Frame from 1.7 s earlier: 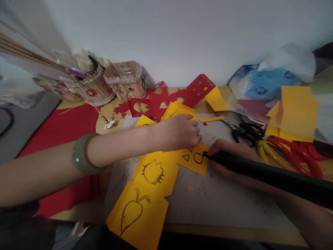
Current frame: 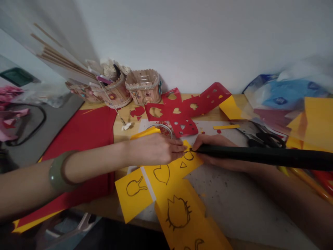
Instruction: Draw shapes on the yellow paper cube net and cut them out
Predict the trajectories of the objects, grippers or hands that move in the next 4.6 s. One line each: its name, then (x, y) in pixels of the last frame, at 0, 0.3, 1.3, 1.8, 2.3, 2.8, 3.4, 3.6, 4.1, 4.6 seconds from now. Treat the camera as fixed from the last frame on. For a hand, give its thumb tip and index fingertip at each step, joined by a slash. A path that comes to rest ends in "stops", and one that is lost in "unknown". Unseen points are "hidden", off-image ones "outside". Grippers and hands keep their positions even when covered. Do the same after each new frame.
yellow paper cube net with drawn shapes: (162, 174) (162, 175) (162, 174) (162, 174) (167, 179) (183, 192) (183, 193) (183, 193) stops
dark green pen-style craft knife: (263, 156) (261, 172) (258, 178) (267, 167) (268, 156) (267, 166) (264, 165) (266, 167) (261, 167) (260, 164)
left hand: (176, 154)/(184, 154) (175, 154)/(184, 155) (175, 155)/(184, 156) (186, 144)/(192, 147) (184, 144)/(189, 146) (185, 148)/(185, 151) (183, 147)/(190, 151) (183, 147)/(189, 151) (182, 146)/(187, 151) (182, 146)/(186, 150)

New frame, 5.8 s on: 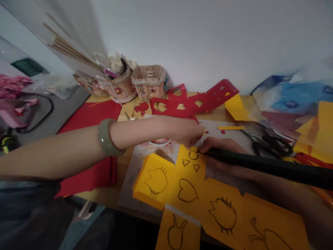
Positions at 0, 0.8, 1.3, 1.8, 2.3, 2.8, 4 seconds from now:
yellow paper cube net with drawn shapes: (187, 191) (187, 191) (188, 197) (207, 159) (208, 171) (199, 178) (190, 180)
dark green pen-style craft knife: (268, 165) (271, 164) outside (289, 148) (294, 158) (290, 123) (274, 148)
left hand: (186, 141)/(190, 148) (187, 143)/(192, 145) (187, 154)/(190, 151) (206, 128)/(203, 124) (203, 137)/(202, 134) (190, 143)/(201, 138) (189, 146)/(197, 141)
right hand: (204, 158)/(206, 159) (206, 157)/(208, 154) (254, 133)/(263, 128) (216, 120)/(218, 117) (217, 121)/(219, 119) (205, 137)/(208, 136) (201, 144)/(202, 144)

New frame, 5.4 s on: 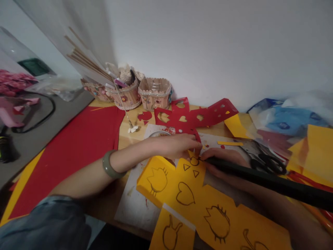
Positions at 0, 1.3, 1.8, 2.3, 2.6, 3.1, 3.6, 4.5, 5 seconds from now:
yellow paper cube net with drawn shapes: (185, 194) (200, 202) (215, 204) (219, 203) stops
dark green pen-style craft knife: (268, 181) (268, 165) (226, 135) (247, 151) (264, 164) (280, 190) (280, 181) (265, 204) (263, 206)
left hand: (187, 157)/(194, 157) (189, 160)/(193, 158) (197, 161)/(192, 154) (196, 162)/(192, 153) (196, 163)/(193, 155) stops
right hand: (205, 162)/(202, 163) (204, 160)/(203, 162) (200, 161)/(195, 160) unknown

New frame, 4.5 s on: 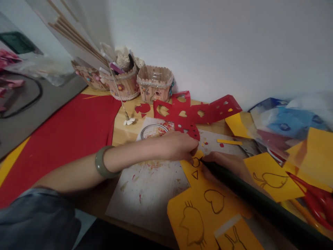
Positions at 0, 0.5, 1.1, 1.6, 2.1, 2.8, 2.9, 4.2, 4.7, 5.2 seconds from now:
yellow paper cube net with drawn shapes: (214, 201) (214, 201) (216, 201) (230, 197) (234, 190) (233, 192) (232, 192) (230, 194) stops
dark green pen-style craft knife: (263, 205) (260, 207) (289, 183) (280, 178) (283, 180) (284, 192) (283, 192) (272, 190) (271, 189) (273, 191)
left hand: (191, 160)/(190, 156) (191, 160)/(190, 156) (197, 154)/(199, 157) (205, 158)/(201, 153) (198, 156)/(196, 154) (193, 152)/(195, 156) stops
right hand: (204, 166)/(203, 168) (203, 167)/(206, 171) (205, 162)/(201, 160) (205, 163)/(205, 161) (206, 162)/(205, 162) (209, 165)/(207, 167) (209, 165)/(207, 167) (207, 165)/(206, 165) (208, 165)/(207, 166) (209, 166)/(208, 168)

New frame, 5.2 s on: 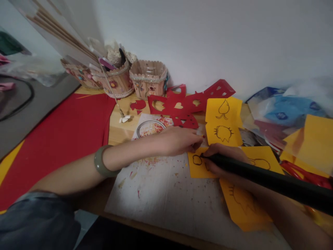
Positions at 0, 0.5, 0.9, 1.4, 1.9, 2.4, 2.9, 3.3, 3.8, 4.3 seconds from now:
yellow paper cube net with drawn shapes: (228, 185) (228, 185) (228, 186) (231, 182) (232, 180) (234, 184) (234, 184) (227, 179) (227, 181) (226, 156)
dark green pen-style craft knife: (270, 179) (270, 183) (271, 182) (290, 163) (286, 170) (282, 176) (282, 177) (286, 195) (288, 205) outside
left hand: (191, 146)/(192, 150) (191, 147)/(192, 149) (190, 147)/(192, 150) (192, 148)/(193, 149) (214, 156)/(211, 148) (219, 158)/(217, 153) (217, 154)/(214, 150) (205, 150)/(204, 148) (207, 151)/(206, 149) (209, 131)/(205, 132)
right hand: (206, 159)/(206, 160) (207, 159)/(207, 161) (207, 160)/(209, 162) (214, 153)/(215, 153) unknown

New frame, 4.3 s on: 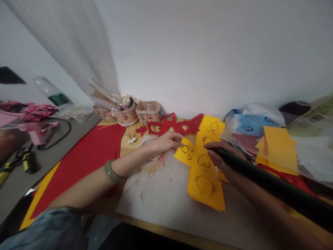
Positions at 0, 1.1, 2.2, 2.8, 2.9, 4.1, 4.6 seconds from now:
yellow paper cube net with drawn shapes: (204, 161) (184, 174) (192, 190) (195, 184) (195, 184) (187, 186) (186, 186)
dark green pen-style craft knife: (271, 182) (248, 168) (241, 159) (220, 167) (217, 172) (199, 184) hidden
left hand: (189, 143)/(189, 145) (170, 153)/(173, 152) (170, 164)/(177, 164) (178, 175)/(181, 166) (177, 175)/(181, 166) stops
right hand: (206, 150)/(204, 148) (197, 156)/(200, 155) (189, 156)/(191, 155) (186, 158)/(184, 156) (186, 160)/(185, 158) (184, 171)/(183, 170) unknown

